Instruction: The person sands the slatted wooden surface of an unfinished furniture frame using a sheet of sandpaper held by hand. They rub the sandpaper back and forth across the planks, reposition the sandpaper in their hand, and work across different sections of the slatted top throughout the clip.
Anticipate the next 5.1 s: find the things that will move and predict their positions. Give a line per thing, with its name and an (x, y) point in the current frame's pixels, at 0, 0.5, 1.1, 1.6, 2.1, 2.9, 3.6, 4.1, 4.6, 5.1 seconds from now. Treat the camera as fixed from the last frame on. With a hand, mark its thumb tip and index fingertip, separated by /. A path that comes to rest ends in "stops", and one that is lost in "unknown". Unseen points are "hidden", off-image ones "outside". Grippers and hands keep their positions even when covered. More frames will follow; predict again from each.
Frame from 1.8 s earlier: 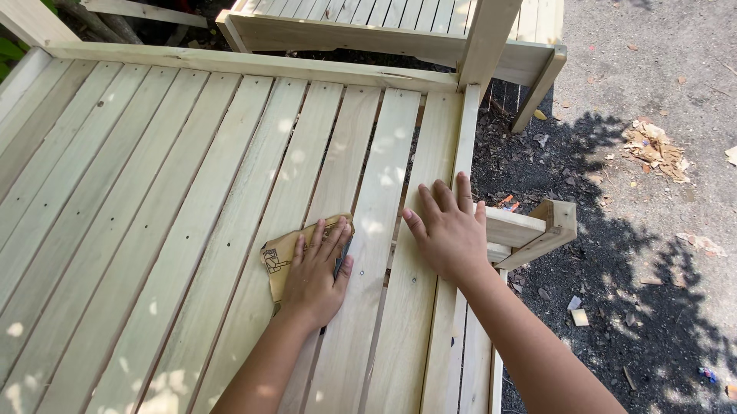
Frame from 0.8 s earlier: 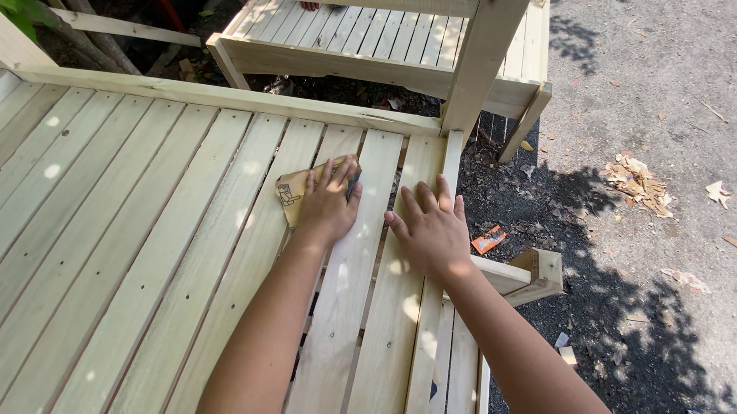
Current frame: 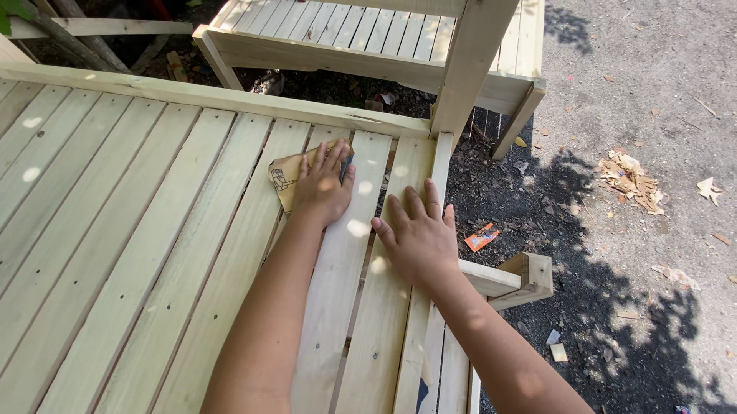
folded tan sandpaper sheet: (307, 173) (286, 239) (286, 239) (305, 177) (302, 179) (292, 169) (298, 165) (286, 226) (282, 226) (302, 172)
left hand: (353, 168)/(346, 143) (334, 237)/(326, 204) (336, 238)/(330, 206) (350, 173)/(345, 149) (346, 178)/(343, 153) (340, 156)/(333, 132) (344, 156)/(332, 131) (333, 221)/(319, 189) (333, 223)/(318, 190) (350, 167)/(345, 140)

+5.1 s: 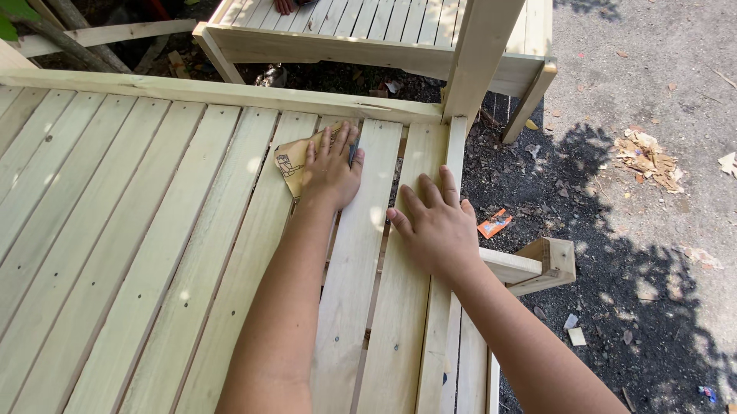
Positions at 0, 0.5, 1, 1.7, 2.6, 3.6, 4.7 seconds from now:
folded tan sandpaper sheet: (312, 160) (303, 200) (292, 235) (307, 218) (323, 165) (309, 200) (299, 168)
left hand: (361, 153)/(354, 126) (350, 197)/(347, 170) (341, 231)/(338, 199) (356, 221)/(351, 185) (366, 155)/(361, 134) (358, 200)/(350, 169) (346, 153)/(329, 126)

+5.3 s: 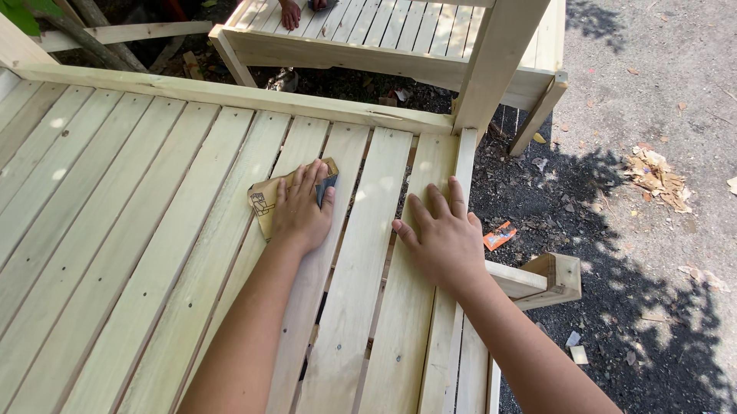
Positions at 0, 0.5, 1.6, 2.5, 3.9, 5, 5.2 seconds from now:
folded tan sandpaper sheet: (289, 197) (273, 225) (300, 155) (281, 200) (316, 207) (318, 186) (322, 167)
left hand: (331, 188)/(323, 163) (320, 218)/(310, 188) (344, 141)/(332, 125) (324, 194)/(314, 172) (365, 203)/(354, 172) (360, 184)/(358, 156) (368, 164)/(362, 137)

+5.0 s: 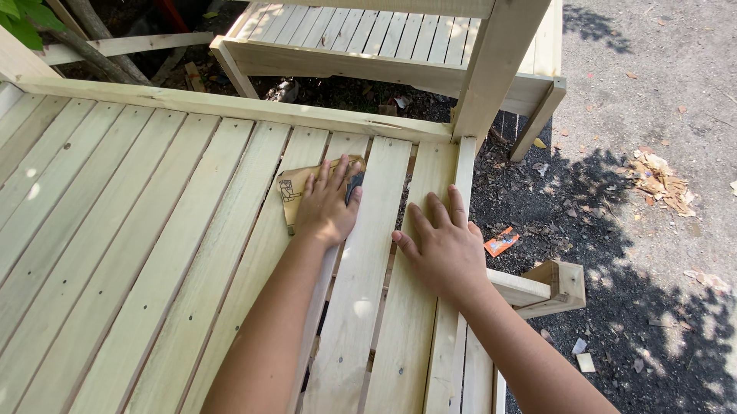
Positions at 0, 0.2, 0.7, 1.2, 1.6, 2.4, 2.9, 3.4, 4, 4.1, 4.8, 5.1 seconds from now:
folded tan sandpaper sheet: (318, 193) (321, 174) (320, 201) (297, 265) (312, 167) (313, 168) (310, 220) (295, 268) (317, 200) (307, 247) (309, 234) (286, 296)
left hand: (360, 190)/(357, 162) (368, 171)/(362, 143) (363, 201)/(358, 171) (344, 275)/(343, 236) (362, 157)/(346, 130) (362, 160)/(348, 131) (357, 222)/(354, 189) (343, 278)/(343, 239) (366, 199)/(363, 168) (355, 253)/(355, 218) (363, 237)/(354, 197) (349, 297)/(336, 249)

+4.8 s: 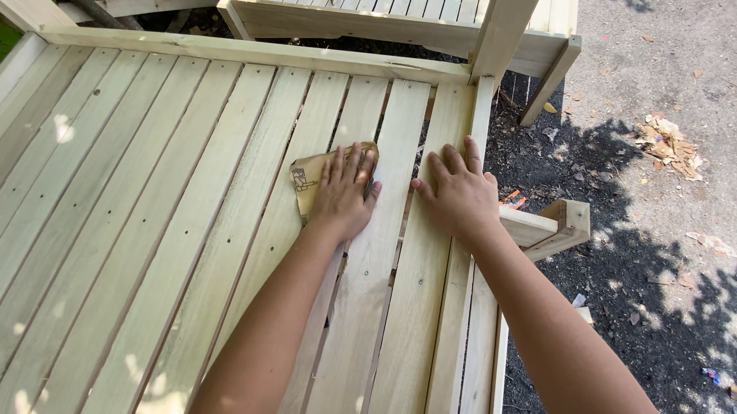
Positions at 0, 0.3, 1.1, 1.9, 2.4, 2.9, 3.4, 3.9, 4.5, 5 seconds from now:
folded tan sandpaper sheet: (330, 178) (311, 234) (309, 206) (300, 192) (301, 195) (303, 198) (325, 198) (326, 217) (293, 222) (292, 227)
left hand: (383, 180)/(373, 143) (369, 236)/(356, 192) (360, 183)/(342, 149) (336, 148)/(300, 133) (349, 167)/(326, 144) (347, 172)/(317, 153) (366, 185)/(349, 159) (363, 202)/(346, 176) (322, 188)/(287, 183) (315, 190)/(282, 187)
right hand: (414, 182)/(433, 152) (413, 182)/(433, 153) (409, 184)/(428, 155) (400, 171)/(417, 141) (395, 164)/(414, 137) (395, 166)/(413, 141) (395, 167)/(412, 140) (390, 187)/(400, 154) (370, 200)/(356, 167) (349, 195)/(329, 165)

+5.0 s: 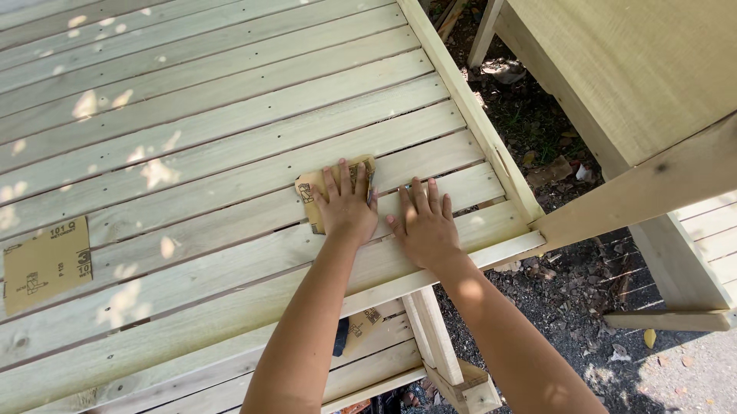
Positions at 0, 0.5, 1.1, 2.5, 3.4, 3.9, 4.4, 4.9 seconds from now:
folded tan sandpaper sheet: (335, 192) (329, 197) (330, 173) (339, 201) (355, 203) (345, 192) (337, 181) (346, 173)
left hand: (374, 189)/(361, 163) (368, 197)/(358, 169) (358, 179)/(351, 153) (297, 217)/(272, 196) (303, 204)/(284, 182) (302, 205)/(286, 184) (298, 202)/(285, 181) (306, 206)/(290, 184)
right hand: (388, 218)/(403, 184) (390, 204)/(397, 173) (389, 196)/(390, 165) (334, 244)/(323, 213) (333, 238)/(328, 204) (317, 224)/(314, 190) (310, 215)/(308, 181) (321, 209)/(319, 175)

